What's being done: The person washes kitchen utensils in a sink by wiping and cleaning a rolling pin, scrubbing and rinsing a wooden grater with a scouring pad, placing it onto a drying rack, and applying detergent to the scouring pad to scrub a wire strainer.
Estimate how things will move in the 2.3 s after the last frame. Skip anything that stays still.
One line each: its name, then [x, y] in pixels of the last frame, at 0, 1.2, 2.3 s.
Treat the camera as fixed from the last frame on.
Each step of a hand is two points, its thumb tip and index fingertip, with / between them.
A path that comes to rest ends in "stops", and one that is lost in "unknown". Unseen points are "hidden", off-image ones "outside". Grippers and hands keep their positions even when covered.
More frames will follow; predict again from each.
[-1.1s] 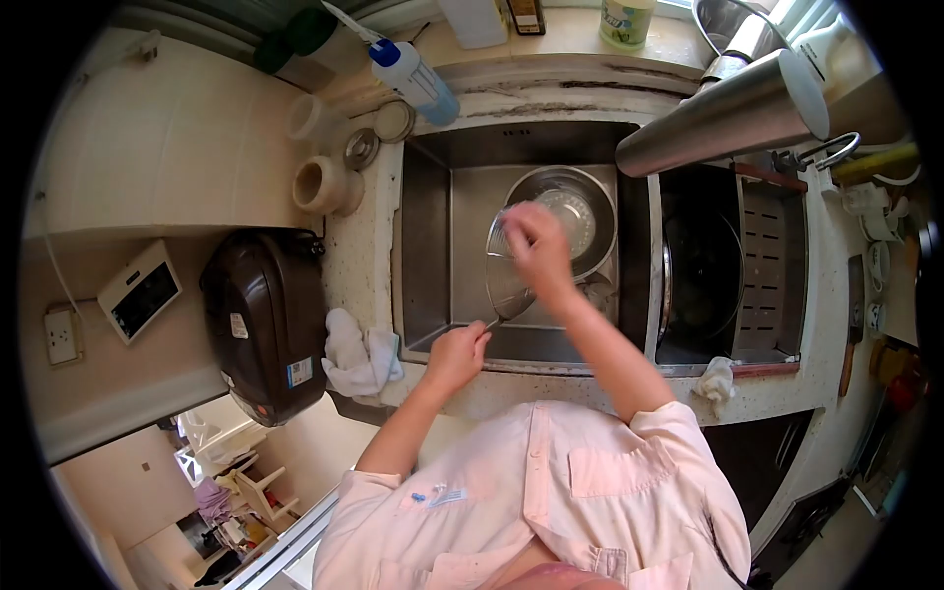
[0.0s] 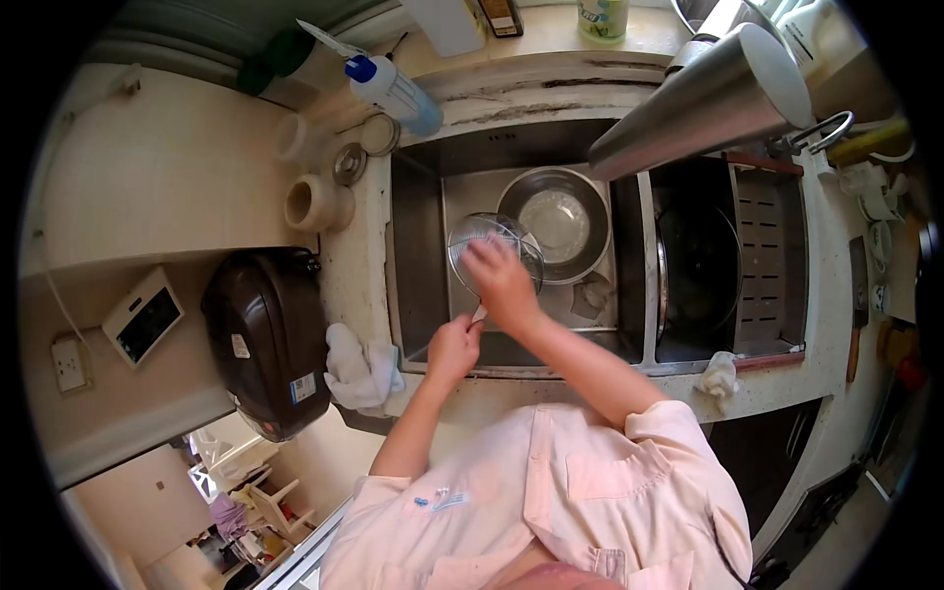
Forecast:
small scouring pad: [488, 242] [495, 270] [504, 256]
left hand: [479, 326]/[474, 330] [481, 309]/[483, 325] [481, 301]/[488, 326]
right hand: [488, 270]/[474, 250] [508, 275]/[503, 261] [497, 278]/[489, 260]

